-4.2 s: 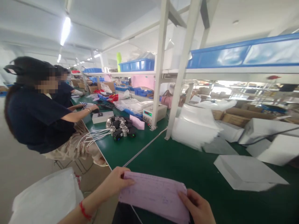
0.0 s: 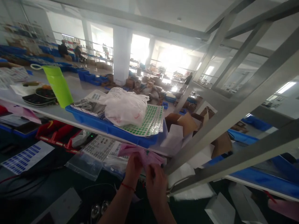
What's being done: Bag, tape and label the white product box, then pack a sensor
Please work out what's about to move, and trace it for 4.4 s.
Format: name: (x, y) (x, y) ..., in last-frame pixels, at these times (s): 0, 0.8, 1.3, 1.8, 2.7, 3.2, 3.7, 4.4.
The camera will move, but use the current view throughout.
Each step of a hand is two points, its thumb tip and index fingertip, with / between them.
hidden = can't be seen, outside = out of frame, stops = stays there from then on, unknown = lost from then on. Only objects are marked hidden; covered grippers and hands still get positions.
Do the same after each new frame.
pink handwritten form: (142, 155) (142, 152) (147, 158) stops
pink perforated order slip: (130, 195) (130, 195) (130, 195) (129, 196) (175, 221) outside stops
left hand: (136, 149)/(138, 151) (138, 148)/(141, 151) (87, 198)/(87, 199) (97, 211)/(96, 199) (108, 209)/(104, 200) (120, 208)/(116, 198) (131, 215)/(126, 204) outside/(155, 215)
right hand: (150, 165)/(148, 166) (148, 153)/(147, 159) outside/(145, 223) (136, 203)/(137, 192) (170, 207)/(172, 196) outside outside outside

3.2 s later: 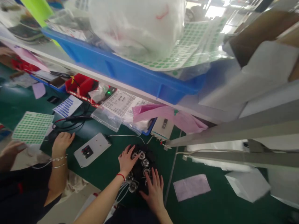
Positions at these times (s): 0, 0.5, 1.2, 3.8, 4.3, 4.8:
pink perforated order slip: (192, 187) (192, 187) (192, 187) (220, 186) (220, 185) (235, 199)
bunch of wired sensor valves: (140, 169) (151, 177) (185, 189) (203, 206) stops
left hand: (138, 154)/(134, 146) (147, 160)/(143, 152) (175, 174)/(169, 165) unknown
right hand: (144, 190)/(145, 173) (144, 208)/(144, 191) outside/(186, 209) (234, 196)/(231, 189) (232, 196)/(230, 191) (248, 219)/(241, 208)

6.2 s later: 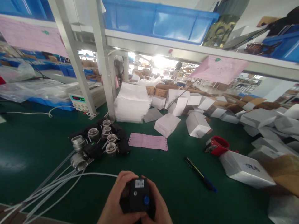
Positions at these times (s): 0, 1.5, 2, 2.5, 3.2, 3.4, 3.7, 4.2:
black and steel sensor valve with cable: (138, 195) (139, 207) (145, 200) (153, 203) (161, 200) (154, 217) (148, 218) (140, 205)
left hand: (141, 208)/(139, 180) (139, 219)/(140, 187) (147, 204)/(142, 183) (142, 185)/(146, 183) (137, 188)/(144, 182) (146, 201)/(146, 184) (146, 196)/(139, 189) (134, 183)/(132, 184)
right hand: (140, 205)/(142, 179) (141, 214)/(143, 188) (144, 212)/(146, 192) (163, 204)/(148, 202) (168, 201)/(160, 197) (156, 223)/(155, 215) outside/(151, 220) outside/(142, 206)

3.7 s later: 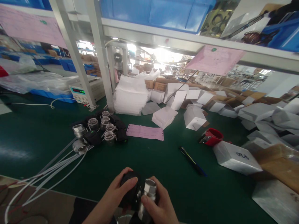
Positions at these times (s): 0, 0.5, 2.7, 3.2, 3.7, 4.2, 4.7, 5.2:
black and steel sensor valve with cable: (139, 192) (132, 182) (104, 205) (112, 194) (124, 198) (130, 187) (132, 187) (127, 188)
left hand: (138, 174)/(133, 172) (128, 164)/(127, 167) (107, 169)/(117, 176) (112, 166)/(121, 167) (125, 191)/(128, 175) (128, 189)/(135, 169) (130, 192)/(135, 172) (126, 176)/(131, 167)
right hand: (141, 197)/(142, 195) (140, 196)/(135, 184) unknown

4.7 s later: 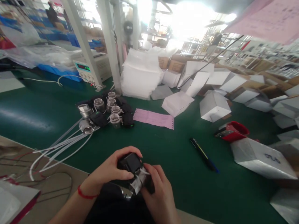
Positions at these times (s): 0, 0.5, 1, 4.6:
black and steel sensor valve with cable: (135, 172) (130, 174) (140, 174) (209, 170)
left hand: (133, 178)/(140, 159) (130, 164)/(136, 154) (143, 167)/(140, 154) (161, 105)/(154, 109)
right hand: (147, 184)/(142, 167) (156, 175)/(147, 174) (170, 165)/(162, 181) (228, 180)/(205, 168)

